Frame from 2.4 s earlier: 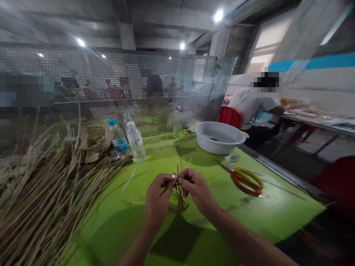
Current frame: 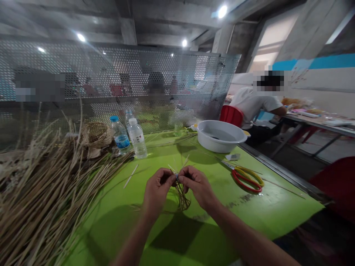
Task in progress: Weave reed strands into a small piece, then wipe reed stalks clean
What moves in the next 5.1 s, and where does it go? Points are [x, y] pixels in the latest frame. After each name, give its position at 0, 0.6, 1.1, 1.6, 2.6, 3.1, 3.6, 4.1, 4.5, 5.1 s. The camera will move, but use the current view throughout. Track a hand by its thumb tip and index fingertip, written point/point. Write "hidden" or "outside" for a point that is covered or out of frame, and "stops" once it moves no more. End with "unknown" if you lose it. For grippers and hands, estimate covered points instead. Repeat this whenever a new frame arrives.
small looped woven reed piece: [182, 197] [182, 201] [183, 204] [182, 204] [184, 204] [183, 205] [184, 206] [183, 209] [185, 208] [180, 189]
small silver and blue clip: [176, 177] [173, 184] [175, 185] hidden hidden [174, 188] [173, 190] [172, 194] [171, 196] [174, 171]
left hand: [177, 176]/[174, 178] [172, 175]/[169, 177] [176, 176]/[173, 178] [176, 180]/[177, 183] [178, 177]/[177, 183] [174, 179]/[174, 181] [176, 179]/[175, 181] [179, 182]/[174, 184] [164, 171]/[160, 160] [157, 181]/[161, 177]
right hand: [178, 177]/[181, 179] [177, 179]/[182, 179] [177, 180]/[176, 178] [182, 179]/[178, 178] [184, 180]/[182, 180] [176, 183]/[175, 185] [176, 183]/[178, 187] [175, 187]/[176, 190] [177, 176]/[180, 180] [190, 160]/[189, 164]

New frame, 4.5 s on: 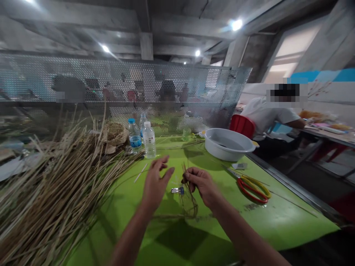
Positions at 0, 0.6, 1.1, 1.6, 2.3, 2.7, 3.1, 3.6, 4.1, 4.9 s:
small looped woven reed piece: [189, 202] [186, 186] [194, 184] [194, 182] [192, 187] [194, 187] [194, 186] [191, 184] [191, 185] [189, 183]
small silver and blue clip: [177, 191] [182, 169] [191, 166] [189, 160] [185, 168] [188, 169] [186, 168] [183, 166] [182, 166] [179, 165]
left hand: [174, 168]/[170, 158] [166, 177]/[169, 174] [185, 167]/[181, 169] [192, 172]/[190, 173] [191, 172]/[189, 178] [192, 170]/[189, 178] [187, 168]/[187, 176] [189, 172]/[187, 173] [190, 173]/[186, 173] [186, 170]/[184, 167]
right hand: [184, 174]/[186, 178] [197, 161]/[196, 165] [199, 164]/[199, 169] [196, 167]/[196, 171] [191, 175]/[192, 178] [189, 176]/[192, 179] [191, 170]/[193, 174] [191, 170]/[192, 172] stops

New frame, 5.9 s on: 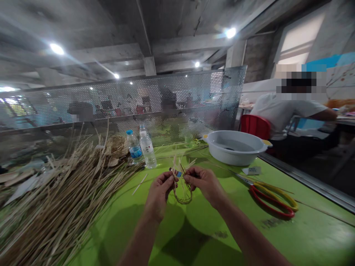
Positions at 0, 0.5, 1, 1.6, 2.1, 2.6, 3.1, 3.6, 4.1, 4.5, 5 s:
small silver and blue clip: [176, 173] [175, 173] [176, 174] [176, 176] [177, 177] [176, 177] [170, 176] [165, 174] [161, 175] stops
left hand: [176, 177]/[175, 174] [176, 176]/[175, 173] [176, 176]/[175, 173] [180, 179]/[179, 176] [181, 179]/[180, 177] [181, 178]/[177, 175] [182, 182]/[178, 180] [180, 180]/[178, 180] stops
right hand: [183, 177]/[185, 178] [183, 178]/[185, 178] [183, 177]/[185, 178] [181, 178]/[183, 179] [181, 178]/[184, 179] [181, 179]/[185, 177] [182, 180]/[185, 177] [182, 180]/[185, 177] [184, 174]/[182, 170] [185, 173]/[184, 172] [186, 173]/[186, 174]

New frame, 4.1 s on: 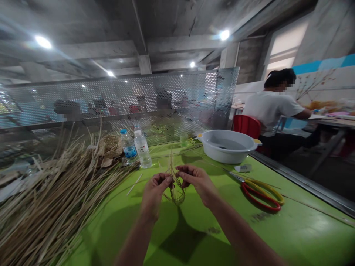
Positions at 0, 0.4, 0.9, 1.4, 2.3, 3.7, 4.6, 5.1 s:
right hand: [179, 174]/[177, 170] [180, 172]/[179, 171] [181, 173]/[181, 173] [180, 174]/[179, 172] [178, 174]/[178, 175] [176, 177]/[180, 175] [176, 180]/[179, 181] [175, 178]/[178, 177]

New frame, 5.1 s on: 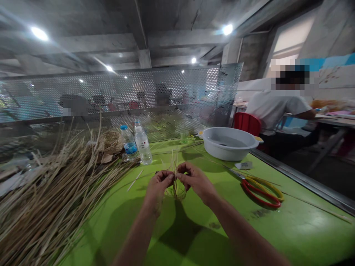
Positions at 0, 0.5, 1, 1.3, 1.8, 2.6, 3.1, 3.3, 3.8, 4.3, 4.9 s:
small silver and blue clip: [157, 173] hidden hidden hidden hidden [160, 170] [166, 169] [168, 169] [166, 171] [166, 172] hidden
right hand: [177, 174]/[179, 173] [179, 172]/[178, 171] [181, 170]/[178, 169] [179, 172]/[179, 173] [181, 169]/[183, 168] [181, 170]/[181, 167] [182, 177]/[180, 175] [185, 180]/[182, 179] [187, 180]/[184, 181] [188, 181]/[185, 181] [183, 181]/[182, 178]

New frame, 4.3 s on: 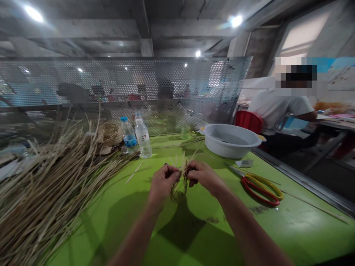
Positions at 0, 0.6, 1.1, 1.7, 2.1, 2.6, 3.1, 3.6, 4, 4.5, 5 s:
small looped woven reed piece: [180, 188] [178, 188] [177, 186] [176, 188] [181, 191] [183, 192] [182, 187] [183, 185] [187, 183] [186, 186] [184, 183]
small silver and blue clip: [166, 166] hidden hidden hidden [178, 179] hidden hidden hidden [176, 167] [179, 174] [179, 170]
left hand: [181, 173]/[178, 173] [180, 172]/[177, 172] [175, 170]/[174, 170] [177, 169]/[174, 170] stops
right hand: [188, 176]/[185, 176] [184, 175]/[183, 172] [181, 173]/[180, 157] [177, 174]/[174, 175] [184, 164]/[185, 166] [181, 168]/[181, 168] [186, 161]/[190, 163] [181, 170]/[185, 172] [181, 169]/[185, 172] [179, 172]/[183, 171] [183, 165]/[183, 165]

